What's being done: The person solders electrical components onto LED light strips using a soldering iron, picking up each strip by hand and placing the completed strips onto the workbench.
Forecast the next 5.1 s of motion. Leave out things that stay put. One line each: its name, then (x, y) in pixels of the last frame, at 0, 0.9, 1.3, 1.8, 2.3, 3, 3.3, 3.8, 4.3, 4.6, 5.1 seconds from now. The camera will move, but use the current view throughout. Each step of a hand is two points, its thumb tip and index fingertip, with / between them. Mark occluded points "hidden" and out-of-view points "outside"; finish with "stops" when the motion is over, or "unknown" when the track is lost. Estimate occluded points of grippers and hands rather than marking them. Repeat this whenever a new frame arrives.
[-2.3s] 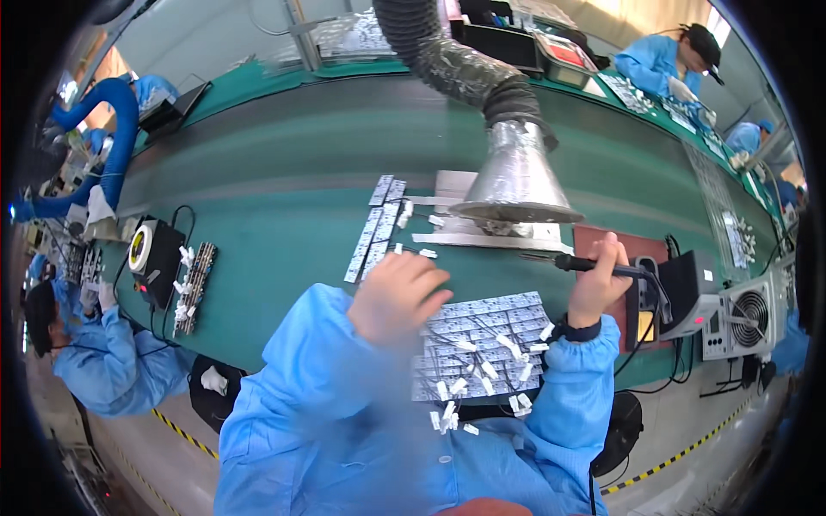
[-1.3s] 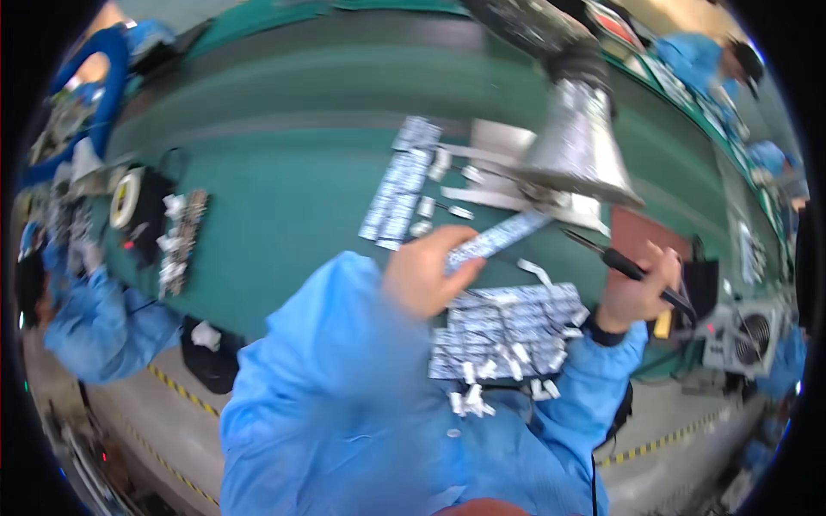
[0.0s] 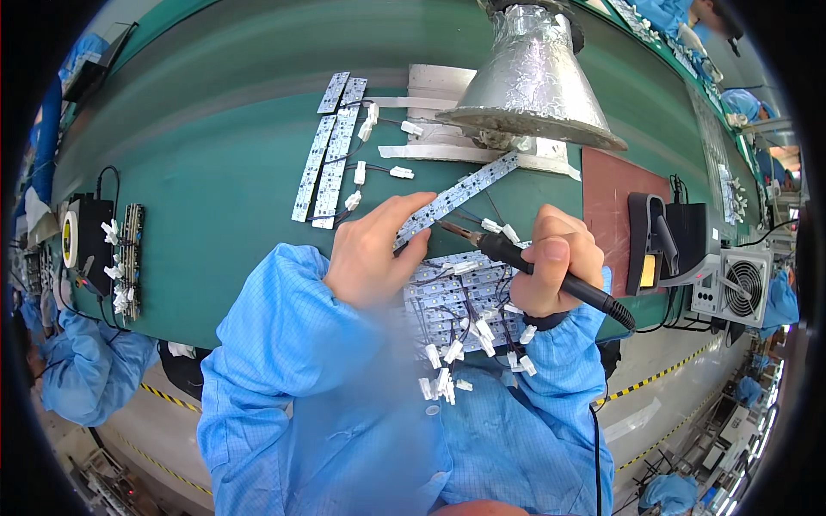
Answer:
black soldering iron: (523, 258) (566, 230) (564, 227) (562, 226) (560, 223) (594, 215) (584, 212) (580, 208) (578, 206) (582, 206) (597, 202)
LED strip with white connectors: (454, 197) (452, 195) (450, 196) (450, 196) (450, 197) (439, 204) stops
right hand: (550, 240)/(542, 248) (600, 198)/(580, 230) (592, 192)/(575, 226) (592, 192)/(571, 222) (589, 190)/(565, 215) (629, 186)/(600, 203) (613, 180)/(586, 200) (606, 175)/(581, 200) (604, 171)/(581, 199) (611, 172)/(585, 198) (629, 174)/(601, 195)

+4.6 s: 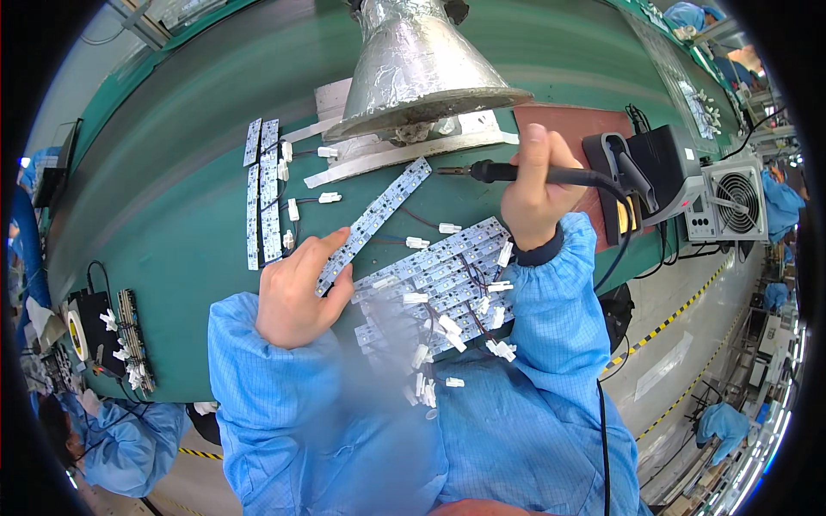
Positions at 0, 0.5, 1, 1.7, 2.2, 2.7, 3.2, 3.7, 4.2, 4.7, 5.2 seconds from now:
black soldering iron: (516, 173) (534, 162) (545, 162) (541, 161) (540, 162) (540, 163) (534, 157) (521, 147) (515, 147) (524, 152) (540, 159)
LED strip with white connectors: (373, 218) (371, 220) (244, 217) (239, 185) (241, 194) stops
LED strip with white connectors: (426, 255) (426, 255) (426, 255) (426, 255) (426, 255) (426, 255) (417, 249) (412, 245) stops
left hand: (341, 272)/(343, 235) (341, 271)/(340, 235) (210, 277)/(203, 240) (245, 235)/(235, 216) (255, 228)/(236, 201) (382, 300)/(382, 262) (359, 282)/(362, 253) (359, 272)/(359, 249) (354, 276)/(354, 253) (355, 273)/(353, 250) (362, 274)/(356, 249)
right hand: (536, 126)/(519, 162) (559, 121)/(538, 154) (580, 125)/(558, 153) (572, 122)/(551, 153) (573, 121)/(550, 151) (573, 121)/(548, 151) (553, 120)/(536, 151) (542, 109)/(526, 140) (536, 110)/(519, 141) (546, 112)/(529, 145) (568, 117)/(546, 150)

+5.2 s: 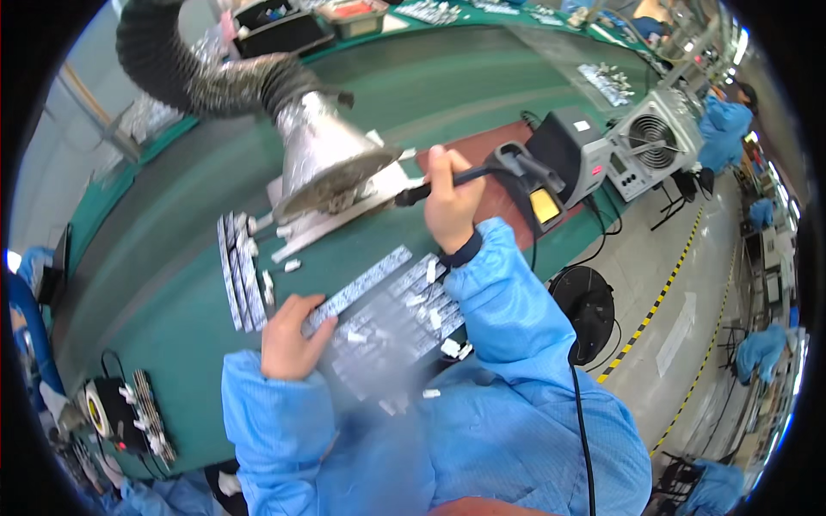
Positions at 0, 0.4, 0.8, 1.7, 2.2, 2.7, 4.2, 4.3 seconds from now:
black soldering iron: (431, 188) (432, 188) (432, 191) (389, 275) (384, 278) hidden (404, 234) (403, 234)
LED strip with white connectors: (357, 289) (340, 278) (338, 276) (322, 265) stops
left hand: (329, 321)/(320, 302) (314, 309)/(311, 306) (318, 310)/(307, 295) (317, 306)/(303, 279) stops
right hand: (438, 148)/(435, 180) (444, 146)/(436, 178) (447, 148)/(438, 180) (388, 244)/(404, 261) (369, 253)/(399, 266) unknown

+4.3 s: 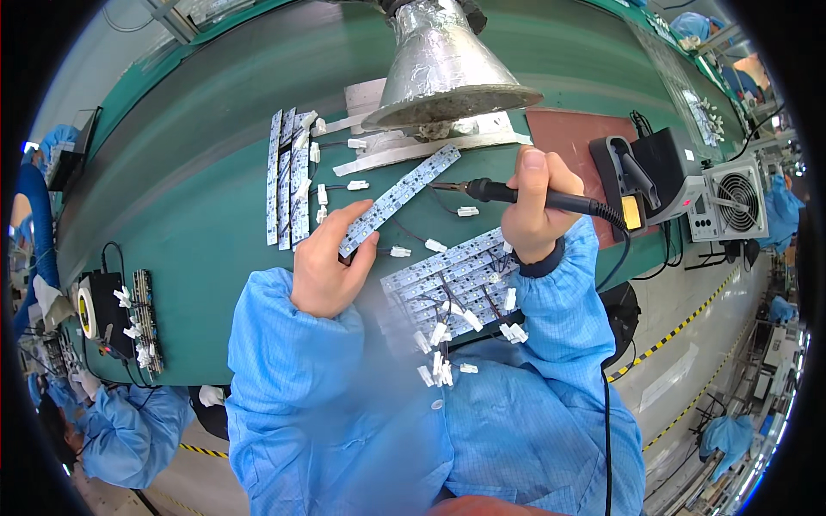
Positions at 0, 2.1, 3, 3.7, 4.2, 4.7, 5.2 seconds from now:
black soldering iron: (514, 195) (523, 184) (542, 165) (537, 166) stops
right hand: (531, 151)/(524, 186) (541, 141)/(530, 178) (566, 125)/(546, 150) (556, 127)/(544, 162) (554, 127)/(543, 161) (550, 126)/(542, 162) (544, 126)/(535, 159)

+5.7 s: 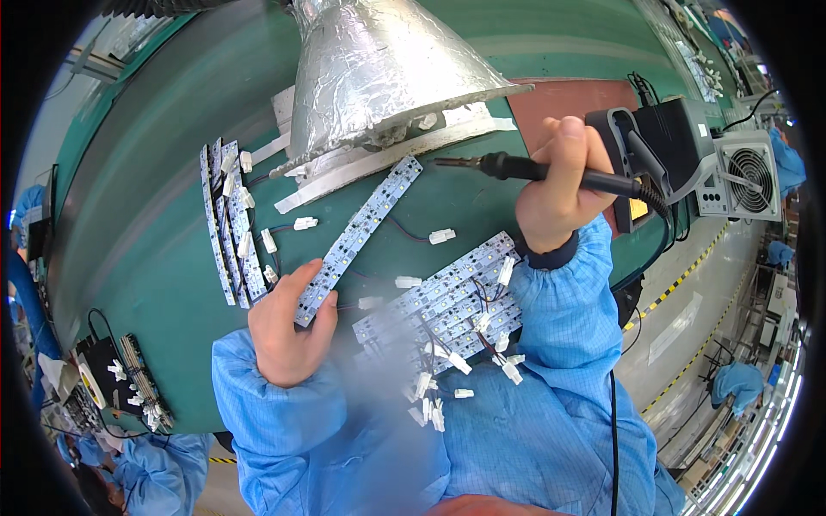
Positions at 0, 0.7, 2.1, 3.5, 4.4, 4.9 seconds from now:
black soldering iron: (534, 170) (546, 145) (540, 148) (545, 140) stops
LED strip with white connectors: (355, 236) (311, 272) (198, 240) stops
left hand: (327, 295)/(314, 264) (288, 337)/(266, 305) unknown
right hand: (563, 120)/(540, 159) (583, 101)/(553, 134) (564, 93)/(533, 130) (576, 95)/(561, 131) (571, 93)/(557, 128) (564, 91)/(550, 122)

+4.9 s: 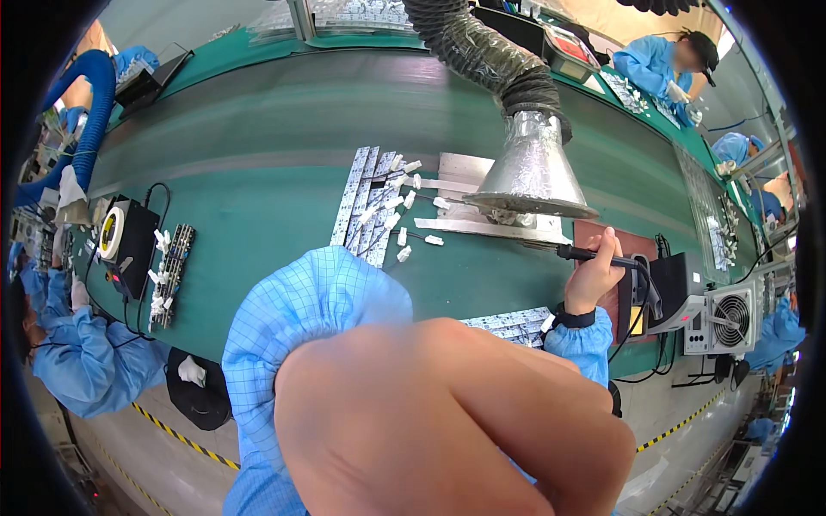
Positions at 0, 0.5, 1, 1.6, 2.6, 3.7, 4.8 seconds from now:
black soldering iron: (587, 255) (585, 256) (585, 254) (587, 256) (621, 260) (582, 256) (580, 256)

